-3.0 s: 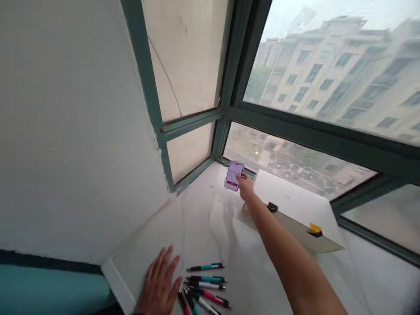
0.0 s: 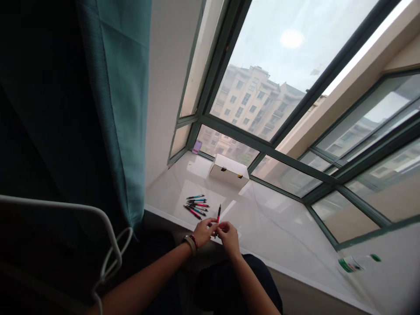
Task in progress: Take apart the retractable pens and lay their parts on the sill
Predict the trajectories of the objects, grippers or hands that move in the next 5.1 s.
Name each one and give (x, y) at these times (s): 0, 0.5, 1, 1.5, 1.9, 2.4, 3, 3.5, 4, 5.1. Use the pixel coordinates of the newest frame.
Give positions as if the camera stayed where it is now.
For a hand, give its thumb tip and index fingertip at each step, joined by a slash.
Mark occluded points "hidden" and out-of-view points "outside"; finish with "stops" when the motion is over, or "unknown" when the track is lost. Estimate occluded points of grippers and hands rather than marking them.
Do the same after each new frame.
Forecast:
red retractable pen barrel: (219, 215) (224, 226) (225, 223) (227, 221) (226, 222) (226, 223) (226, 224) (225, 225) (225, 224) (223, 222)
right hand: (216, 226)/(219, 227) (234, 221)/(232, 228) (234, 218)/(233, 229) (234, 219)/(234, 231) (234, 221)/(232, 230) (235, 222)/(233, 230) (235, 222)/(233, 231) (234, 223)/(233, 229) (235, 223)/(233, 224) (240, 210)/(238, 209)

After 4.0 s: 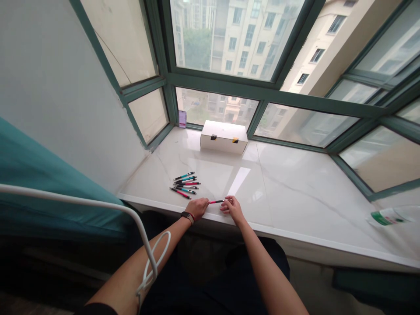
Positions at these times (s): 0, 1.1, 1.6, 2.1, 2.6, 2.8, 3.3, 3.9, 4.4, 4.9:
small metal pen tip cone: hidden (233, 182) (227, 176) stops
right hand: (224, 199)/(225, 200) (234, 182)/(233, 181) (228, 176)/(226, 176) (231, 187)/(230, 189) (224, 199)/(223, 200) (224, 200)/(223, 202) (225, 201)/(224, 202) (226, 201)/(226, 203) (232, 200)/(232, 202) (230, 200)/(229, 203)

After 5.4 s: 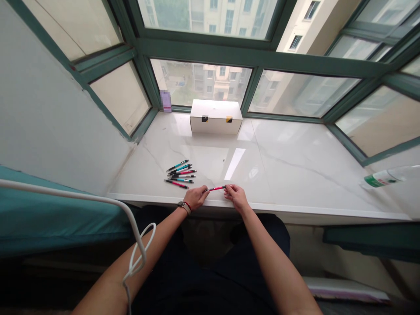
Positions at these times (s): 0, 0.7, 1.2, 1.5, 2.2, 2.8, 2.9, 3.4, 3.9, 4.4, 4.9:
right hand: (228, 186)/(227, 187) (224, 189)/(224, 192) (225, 190)/(223, 191) (226, 186)/(224, 194) (226, 189)/(224, 195) (225, 189)/(223, 196) (224, 189)/(223, 195) (223, 190)/(222, 194) (222, 190)/(222, 196) (219, 196)/(220, 195) (221, 194)/(219, 194)

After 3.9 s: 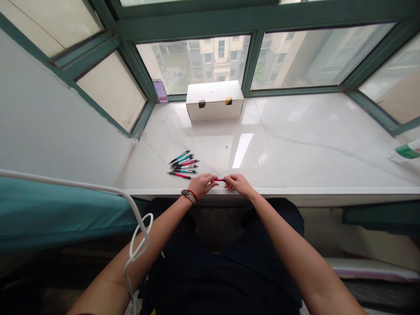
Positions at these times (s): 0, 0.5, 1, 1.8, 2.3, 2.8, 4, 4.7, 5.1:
red retractable pen barrel: (217, 180) (218, 184) (217, 183) (217, 182) (217, 181) (217, 181) (213, 174) (205, 178) (206, 177)
black pen grip section: hidden hidden hidden hidden hidden hidden (218, 171) (232, 159) (227, 150)
left hand: (218, 184)/(217, 179) (217, 185)/(216, 186) (216, 184)/(217, 183) (216, 183)/(217, 183) (216, 183)/(216, 183) (216, 182)/(216, 183) (215, 175)/(217, 174) (210, 175)/(212, 177) (209, 174)/(212, 175)
right hand: (225, 178)/(225, 184) (223, 184)/(224, 183) (224, 182)/(223, 182) (225, 180)/(225, 180) (225, 180)/(224, 179) (226, 181)/(226, 179) (221, 167)/(221, 165) (233, 153)/(234, 153) (226, 146)/(227, 147)

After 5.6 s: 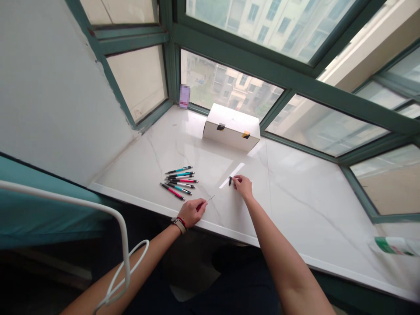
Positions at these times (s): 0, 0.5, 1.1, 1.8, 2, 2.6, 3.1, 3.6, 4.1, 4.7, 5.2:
red retractable pen barrel: (201, 206) (202, 204) (201, 206) (201, 205) (201, 205) (203, 209) (199, 205) (198, 199) (213, 212) stops
thin pen ink refill: (211, 199) (212, 197) (211, 198) (210, 198) (210, 198) (211, 206) (234, 200) hidden hidden hidden hidden
left hand: (207, 204)/(208, 206) (206, 204)/(208, 206) (207, 204)/(208, 206) (206, 204)/(207, 206) (206, 204)/(207, 206) (209, 209)/(209, 211) (207, 203)/(208, 205) (202, 195)/(204, 198) (208, 201)/(208, 203) (212, 215)/(211, 214) (209, 212)/(210, 211)
right hand: (233, 178)/(233, 179) (226, 184)/(224, 188) (219, 192)/(218, 193) (226, 189)/(227, 190) (228, 192)/(229, 195) (215, 205)/(213, 205) (235, 194)/(237, 195) (239, 202)/(237, 206) (222, 222)/(217, 218) (223, 211)/(219, 214) (220, 207)/(216, 218)

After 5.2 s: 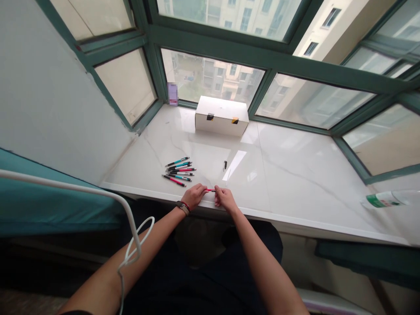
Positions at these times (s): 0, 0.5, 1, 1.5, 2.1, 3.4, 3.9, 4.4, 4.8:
red retractable pen barrel: (210, 190) (209, 190) (211, 193) (212, 189) (215, 182) (212, 192) (214, 199) (218, 212) (218, 195)
left hand: (207, 192)/(208, 191) (207, 185)/(204, 196) (211, 191)/(204, 199) (209, 191)/(207, 191) (215, 191)/(214, 182) (215, 194)/(211, 199) (216, 201)/(210, 208) (219, 208)/(210, 221) (221, 198)/(216, 202)
right hand: (216, 185)/(215, 196) (217, 189)/(214, 196) (216, 191)/(215, 199) (221, 189)/(217, 190) (224, 183)/(221, 183) (218, 189)/(217, 193) (219, 196)/(221, 207) (223, 205)/(226, 214) (223, 190)/(226, 200)

